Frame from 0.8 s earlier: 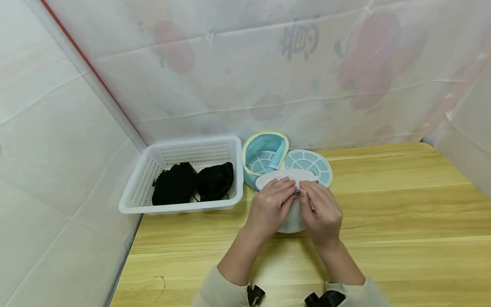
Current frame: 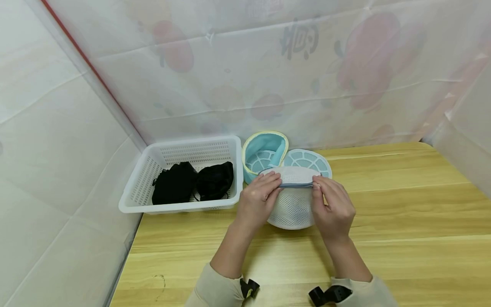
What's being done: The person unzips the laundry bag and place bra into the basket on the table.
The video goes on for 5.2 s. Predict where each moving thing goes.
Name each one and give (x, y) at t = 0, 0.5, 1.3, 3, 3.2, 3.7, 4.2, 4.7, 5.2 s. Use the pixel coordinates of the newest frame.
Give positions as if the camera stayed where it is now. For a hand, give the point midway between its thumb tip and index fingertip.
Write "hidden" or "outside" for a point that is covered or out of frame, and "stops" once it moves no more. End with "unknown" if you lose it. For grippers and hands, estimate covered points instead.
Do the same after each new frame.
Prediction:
white mesh laundry bag: (292, 199) (293, 203) (297, 203) (296, 206) (295, 209) (297, 204) stops
left hand: (290, 185) (295, 191) (297, 190) (291, 205) (290, 211) (292, 218) (304, 198) (309, 205) (309, 205)
right hand: (323, 181) (324, 180) (328, 179) (332, 180) (326, 186) (336, 177) (329, 182) (326, 186) (325, 186)

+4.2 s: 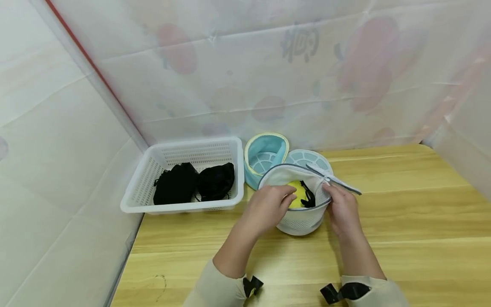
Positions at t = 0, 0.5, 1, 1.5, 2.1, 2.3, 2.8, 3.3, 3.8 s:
yellow bra with black trim: (299, 195) (300, 198) (297, 198) (298, 197) (299, 196) (299, 196) (297, 187) (298, 177) hidden
left hand: (305, 198) (309, 206) (309, 206) (306, 204) (305, 199) (304, 196) (302, 190) (300, 180) unknown

